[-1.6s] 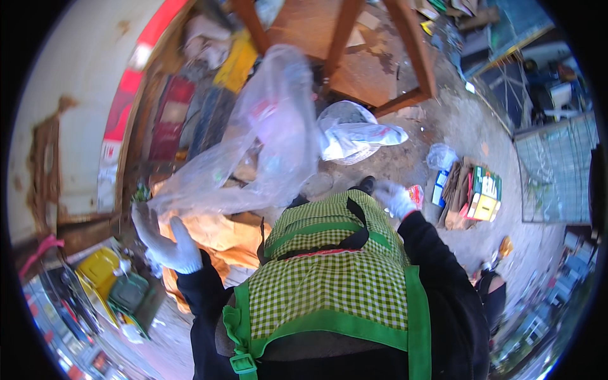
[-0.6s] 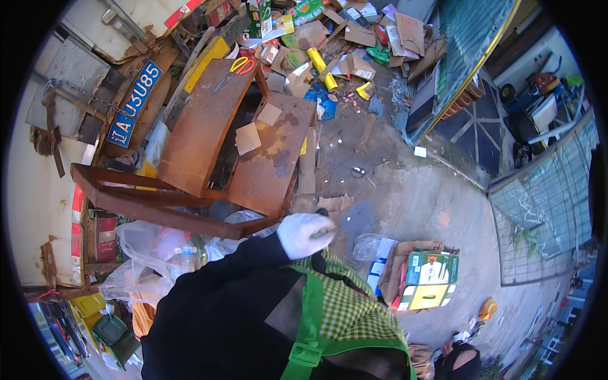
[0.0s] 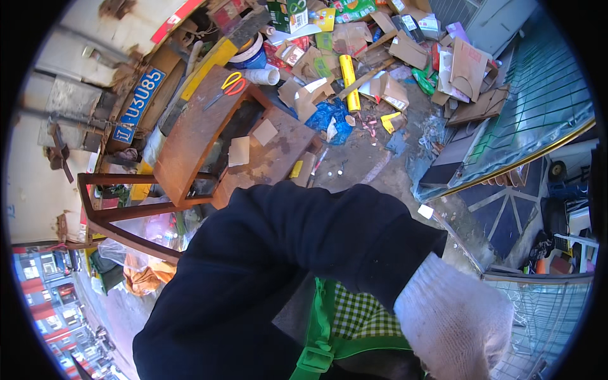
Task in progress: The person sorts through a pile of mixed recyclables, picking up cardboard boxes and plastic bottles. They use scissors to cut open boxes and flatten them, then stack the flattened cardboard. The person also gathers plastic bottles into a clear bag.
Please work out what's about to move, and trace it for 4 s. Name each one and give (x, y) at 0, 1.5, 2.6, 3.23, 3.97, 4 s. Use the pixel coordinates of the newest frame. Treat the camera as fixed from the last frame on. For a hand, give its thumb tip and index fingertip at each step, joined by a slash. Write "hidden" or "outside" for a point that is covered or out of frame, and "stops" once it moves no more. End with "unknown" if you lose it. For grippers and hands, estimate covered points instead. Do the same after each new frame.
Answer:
brown cardboard box with black lettering: (409, 50) (404, 36) outside (372, 3) outside outside
left hand: outside (402, 67)/(403, 72) (420, 38)/(419, 43) (367, 33)/(365, 40) (387, 10)/(366, 20) (389, 8)/(368, 16)
right hand: (387, 286)/(387, 285) (415, 44)/(414, 43) outside (406, 11)/(400, 10) outside outside

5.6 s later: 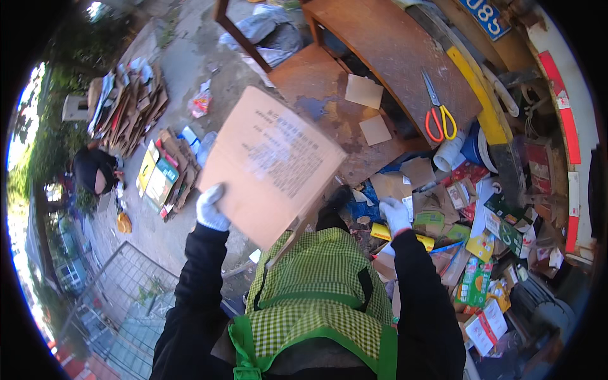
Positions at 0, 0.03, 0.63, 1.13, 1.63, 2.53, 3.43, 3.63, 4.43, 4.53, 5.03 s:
brown cardboard box with black lettering: (271, 169) (272, 166) (310, 111) (311, 104) (318, 93) (323, 99) (323, 105) (324, 108) (317, 112) (314, 113) (304, 125)
scissors with orange and yellow handles: (437, 108) (437, 108) (440, 116) (361, 175) (347, 181) (351, 188) (342, 170) (336, 175) (346, 164) (337, 159) (314, 174)
left hand: (220, 189)/(226, 173) (217, 185)/(225, 166) (269, 124)/(268, 116) (269, 98)/(266, 91) (300, 85)/(303, 59) (308, 110)/(313, 85) (317, 130)/(321, 106) (315, 137)/(320, 116) (325, 137)/(320, 123) (320, 134)/(316, 120) (289, 119)/(286, 121)
right hand: (381, 208)/(381, 204) (383, 198)/(384, 195) (438, 130)/(452, 127) (352, 199)/(360, 190) (339, 191)/(344, 186) (339, 202)/(350, 201) (349, 175)/(324, 195) (329, 176)/(328, 196) (344, 156)/(353, 177) (335, 149)/(340, 171) (314, 172)/(315, 189)

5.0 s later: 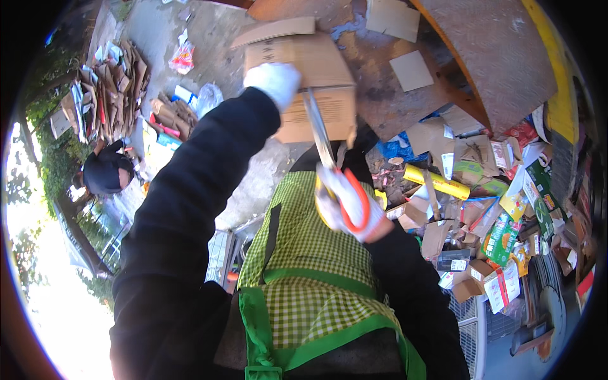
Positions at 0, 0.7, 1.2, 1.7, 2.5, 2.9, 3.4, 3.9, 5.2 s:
brown cardboard box with black lettering: (309, 85) (327, 116) (321, 116) (313, 107) (239, 163) (155, 157) (144, 212) (119, 260) (95, 136)
scissors with orange and yellow handles: (330, 166) (515, 70) (521, 80) (521, 80) (521, 80) (521, 80) (521, 80) hidden hidden
left hand: (284, 82)/(282, 82) (302, 114)/(297, 109) (310, 133)/(299, 136) (279, 143)/(277, 153) (213, 237)/(222, 221) (191, 236)/(197, 218) (155, 253)/(151, 242) (137, 270)/(135, 260) (133, 165)/(125, 154)
right hand: (329, 175)/(332, 199) (487, 94)/(503, 83) (325, 119)/(337, 115) (354, 114)/(390, 96) (418, 273)/(434, 236) (393, 182)/(367, 123) (213, 178)/(234, 151) (137, 253)/(123, 251) (88, 138)/(101, 132)

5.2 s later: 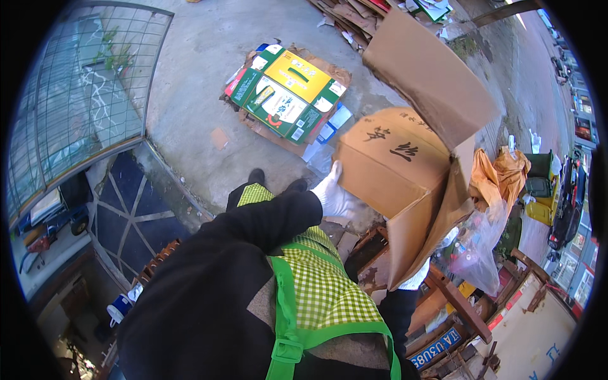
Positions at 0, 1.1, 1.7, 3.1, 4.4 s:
brown cardboard box with black lettering: (418, 157) (293, 85) (290, 92) (288, 100) (299, 101)
left hand: (341, 163)/(366, 179) (223, 78)/(228, 79) (244, 89)/(242, 80) (275, 80)/(284, 71) (235, 114)/(234, 105)
right hand: (427, 248)/(417, 234) (338, 137)/(343, 134) (302, 109)/(313, 99) (292, 111)/(304, 102) (222, 260)/(221, 258)

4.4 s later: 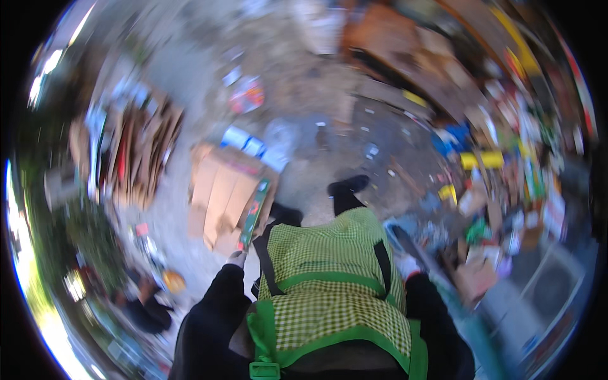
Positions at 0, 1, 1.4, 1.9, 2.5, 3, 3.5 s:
flat tan cardboard box with red print: hidden (488, 280) (488, 280) (480, 276) (512, 267) (519, 216) (517, 169)
left hand: (246, 253)/(243, 252) (419, 133)/(411, 132) (466, 120)/(460, 118) (498, 180)/(491, 175) (523, 240)/(519, 229) (529, 234)/(522, 227) (527, 191)/(523, 182)
right hand: (391, 256)/(392, 254) (458, 254)/(451, 253) (467, 270)/(461, 270) (476, 286)/(482, 287) (509, 277)/(508, 281) (510, 267)/(505, 265) (489, 260)/(489, 260)

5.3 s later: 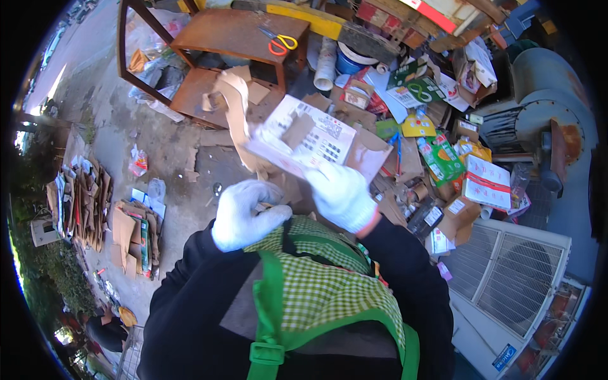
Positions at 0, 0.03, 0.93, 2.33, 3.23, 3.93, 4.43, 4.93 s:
scissors with orange and yellow handles: (276, 41) (276, 41) (276, 41) (283, 40) (245, 96) (246, 105) (255, 111) (239, 87)
white printed cardboard box with torn flap: (299, 136) (303, 135) (206, 84) (203, 113) (212, 117) (217, 116) (213, 97) (216, 98)
left hand: (282, 202)/(277, 171) (288, 211)/(282, 183) (199, 119)/(200, 114) (195, 135)/(195, 132) (210, 129)/(207, 129) (214, 129)/(211, 128) (207, 85)/(201, 76) (217, 88)/(212, 77)
right hand: (312, 190)/(308, 181) (308, 186)/(305, 177) (212, 85)/(227, 60) (288, 47)/(295, 40) (253, 92)/(251, 113) (242, 106)/(249, 117) (247, 113)/(260, 120) (232, 91)/(243, 99)

